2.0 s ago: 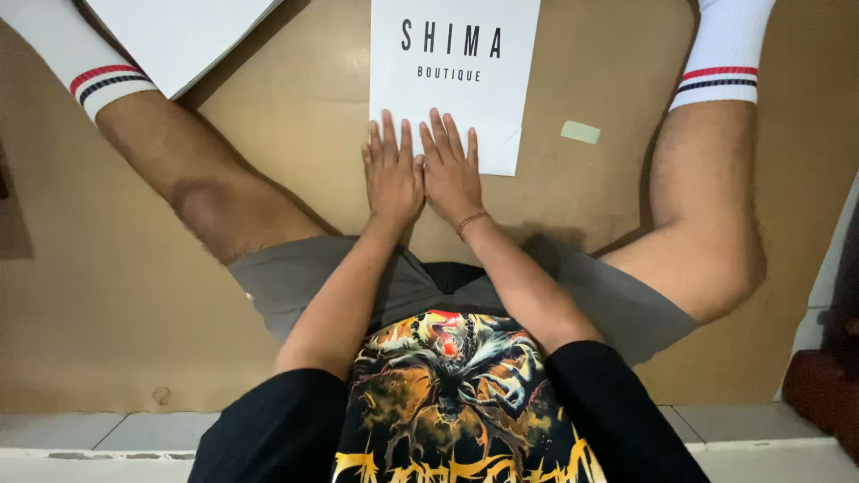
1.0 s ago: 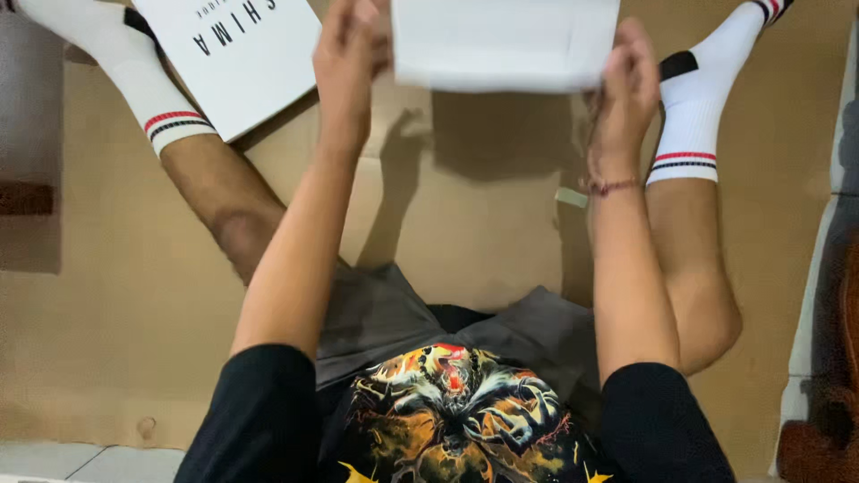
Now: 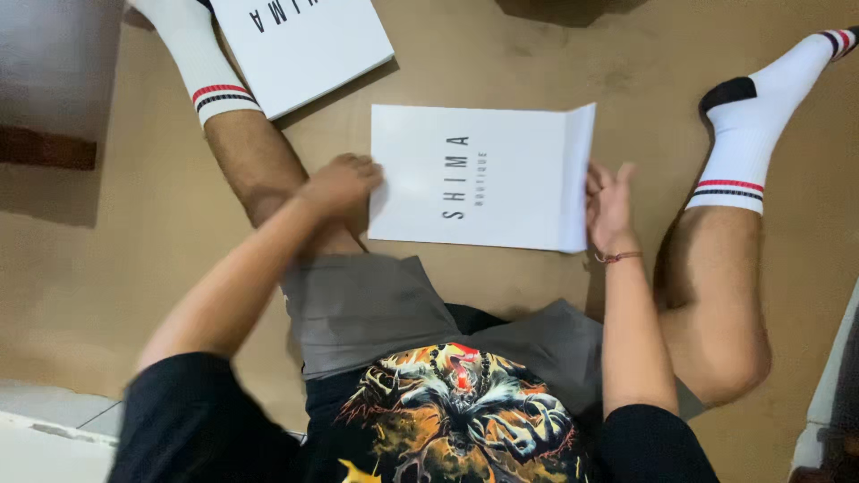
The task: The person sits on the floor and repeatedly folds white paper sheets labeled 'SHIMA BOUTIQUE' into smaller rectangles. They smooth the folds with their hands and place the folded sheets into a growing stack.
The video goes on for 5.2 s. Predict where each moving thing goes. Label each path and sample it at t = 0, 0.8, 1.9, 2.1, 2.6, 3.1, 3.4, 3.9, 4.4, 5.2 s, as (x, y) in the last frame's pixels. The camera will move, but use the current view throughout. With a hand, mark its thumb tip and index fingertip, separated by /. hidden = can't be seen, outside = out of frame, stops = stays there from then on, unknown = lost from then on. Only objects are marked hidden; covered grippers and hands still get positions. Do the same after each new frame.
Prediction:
white SHIMA paper bag: (481, 177) (429, 188) (439, 184) (441, 187) (471, 203) (595, 281) (602, 286) (558, 287) (573, 257) (461, 129)
small pale green creasing tool: (607, 208) (607, 208) (533, 203) (553, 234) hidden hidden hidden hidden (552, 215) (552, 215)
left hand: (372, 190)/(386, 179) (504, 194)/(518, 178) (517, 207)/(520, 164) (517, 204)/(515, 181) (524, 218)/(520, 184) (514, 274)/(531, 207) (449, 235)/(496, 213) (486, 274)/(494, 236) (513, 270)/(517, 258) (492, 203)/(485, 178)
right hand: (625, 163)/(580, 157) (531, 212)/(520, 196) (532, 208)/(527, 208) (559, 235)/(556, 236) (558, 201)/(548, 205) (550, 260)/(579, 203) (581, 259)/(582, 227) (567, 271)/(559, 247) (543, 269)/(539, 256) (500, 216)/(500, 213)

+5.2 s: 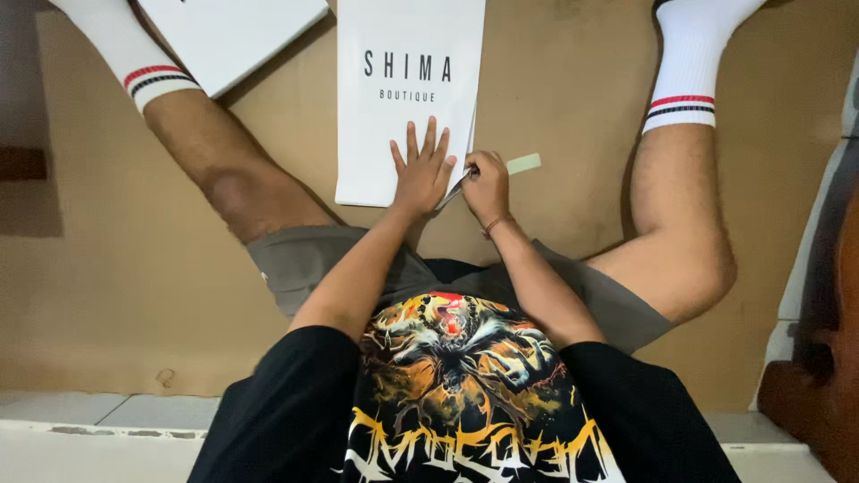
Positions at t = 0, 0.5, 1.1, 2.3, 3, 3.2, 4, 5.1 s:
white SHIMA paper bag: (408, 87) (402, 93) (416, 88) (427, 86) (426, 86) (426, 86) (430, 83) (425, 91)
small pale green creasing tool: (523, 162) (523, 162) (480, 141) (494, 195) (494, 195) (494, 195) (494, 201) (521, 188)
left hand: (457, 160)/(448, 134) (454, 162)/(452, 133) (472, 165)/(460, 128) (479, 185)/(480, 123) (490, 181)/(476, 114) (494, 182)/(474, 112) (488, 160)/(471, 101) (476, 166)/(476, 146)
right hand: (469, 171)/(468, 168) (464, 179)/(469, 170) (484, 155)/(477, 147) (512, 183)/(505, 171) (491, 170)/(503, 166) (487, 168)/(499, 165) (495, 205)/(498, 194) (497, 191)/(493, 182)

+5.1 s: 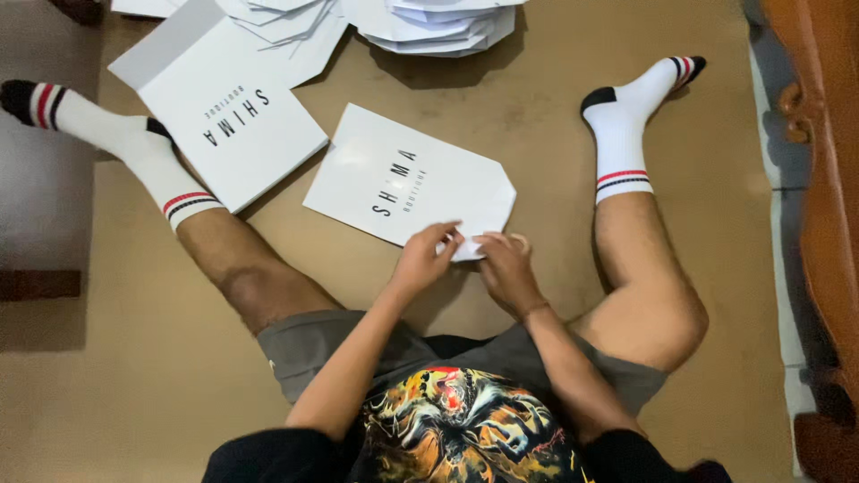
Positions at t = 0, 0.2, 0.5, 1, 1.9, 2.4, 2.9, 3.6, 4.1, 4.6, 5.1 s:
white SHIMA paper bag: (409, 184) (417, 180) (430, 178) (437, 174) (437, 183) (421, 180) (410, 187) (419, 181) (419, 182) (437, 177) (433, 177)
small pale green creasing tool: (500, 252) (504, 247) (504, 247) (504, 247) (504, 247) (504, 247) (504, 247) (476, 211) (438, 273) (521, 238) (521, 238)
left hand: (458, 238)/(457, 222) (478, 259)/(472, 228) (453, 255)/(457, 209) (440, 262)/(457, 237) (452, 259)/(445, 230) (424, 244)/(384, 231) (455, 244)/(453, 220) (475, 249)/(450, 211) (451, 236)/(447, 212) (389, 260)/(392, 230) (422, 226)/(403, 201)
right hand: (482, 260)/(477, 252) (502, 228)/(507, 219) (471, 278)/(483, 202) (482, 219)/(504, 234) (462, 243)/(454, 234) (472, 254)/(469, 248) (470, 260)/(470, 249) (480, 224)/(479, 221) (454, 292)/(444, 288) (493, 249)/(478, 224) (454, 230)/(471, 210)

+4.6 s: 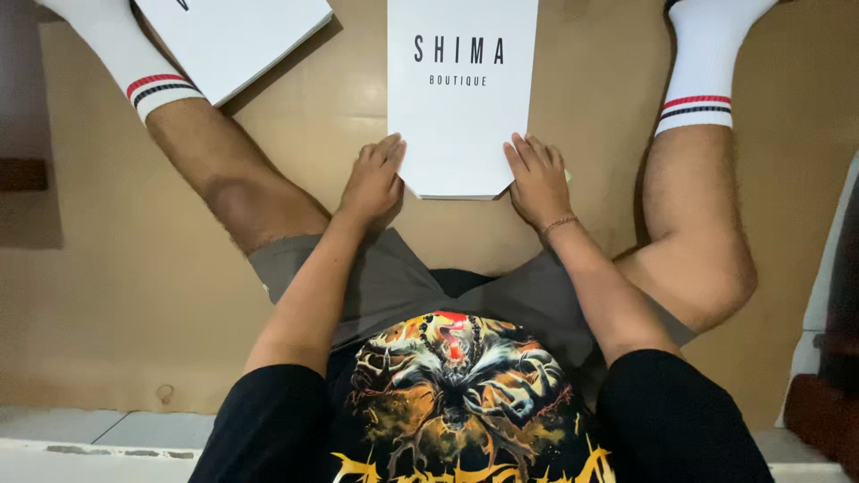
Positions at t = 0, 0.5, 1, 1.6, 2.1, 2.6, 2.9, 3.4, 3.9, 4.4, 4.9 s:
white SHIMA paper bag: (460, 78) (456, 76) (425, 87) (433, 103) (436, 109) (450, 122) (442, 120) (460, 99) (453, 84) (465, 87) (467, 120)
small pale green creasing tool: (566, 174) (566, 174) (566, 174) (584, 124) (461, 213) (566, 160) (573, 172) stops
left hand: (394, 178)/(400, 141) (436, 141)/(416, 106) (448, 131)/(429, 121) (455, 146)/(442, 153) (450, 147)/(440, 152) (459, 208)/(446, 145) (406, 197)/(407, 173) (402, 182)/(404, 171) (409, 191)/(402, 182) (445, 184)/(413, 145) (409, 160)/(394, 135)
right hand: (517, 176)/(504, 145) (474, 150)/(498, 126) (496, 149)/(506, 114) (583, 139)/(585, 131) (471, 216)/(464, 218) (568, 170)/(559, 159) (517, 165)/(514, 141) (491, 218)/(502, 177) (486, 188)/(500, 184) (473, 191)/(494, 157) (525, 189)/(522, 149)

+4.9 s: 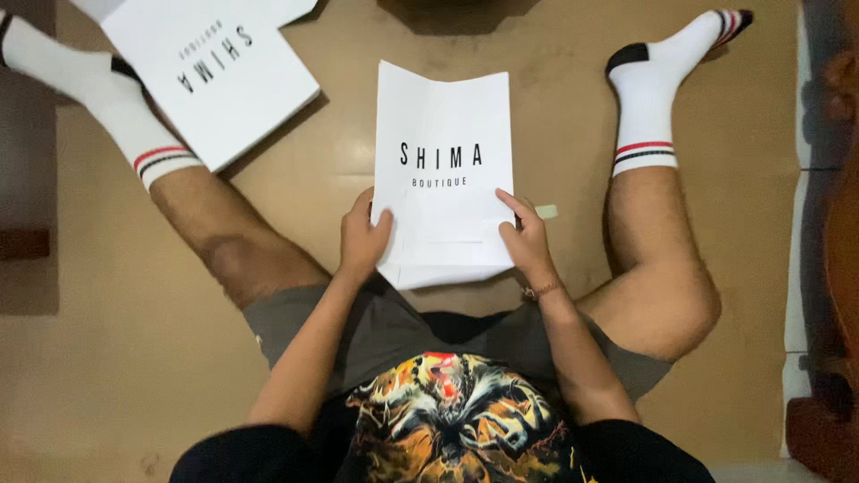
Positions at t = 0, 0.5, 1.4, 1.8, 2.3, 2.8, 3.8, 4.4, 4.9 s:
white SHIMA paper bag: (444, 174) outside hidden hidden hidden hidden hidden hidden hidden
white SHIMA paper bag: (215, 67) (215, 67) (383, 149) (378, 223) (379, 210) (379, 211) (378, 217) (402, 143) (421, 164)
left hand: (395, 211)/(380, 191) (331, 68)/(322, 56) (301, 221)/(308, 199) (439, 215)/(442, 192) (457, 206)/(466, 191) (465, 211)/(469, 192) (471, 214)/(465, 205) (486, 276)/(466, 189) (386, 237)/(404, 214)
right hand: (502, 231)/(495, 196) (511, 133)/(521, 106) (527, 158)/(504, 156) (469, 212)/(479, 198) (483, 218)/(473, 206) (506, 215)/(489, 196) (474, 231)/(484, 214) (476, 259)/(495, 191) (492, 227)/(471, 206)

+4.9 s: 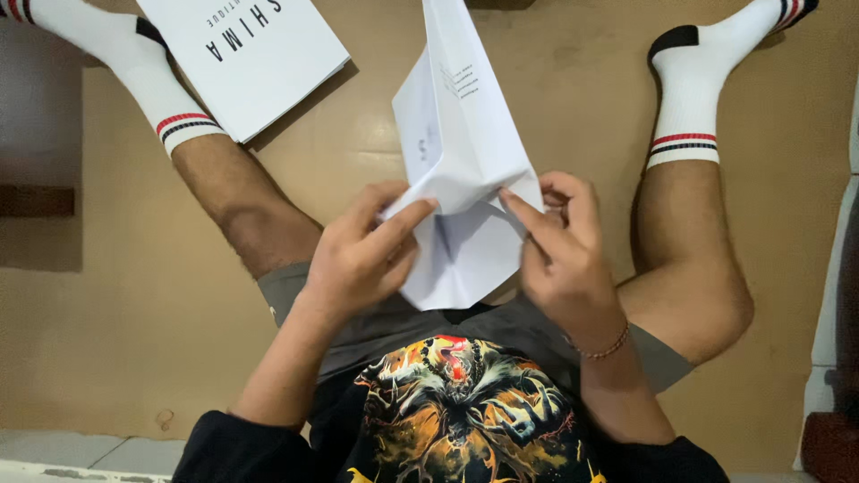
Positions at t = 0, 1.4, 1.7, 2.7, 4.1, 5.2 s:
white SHIMA paper bag: (463, 154) (449, 132) (423, 133) (425, 138) (432, 151) (434, 145)
small pale green creasing tool: (571, 208) (571, 208) (571, 208) (502, 189) hidden (525, 226)
left hand: (410, 225)/(431, 203) (489, 233)/(467, 192) (475, 203)/(454, 177) (488, 214)/(470, 173) (496, 233)/(478, 168) (506, 216)/(479, 159)
right hand: (523, 222)/(503, 198) (507, 199)/(516, 197) (478, 210)/(483, 208) (512, 191)/(511, 187) (528, 223)/(516, 215) (502, 223)/(518, 219)

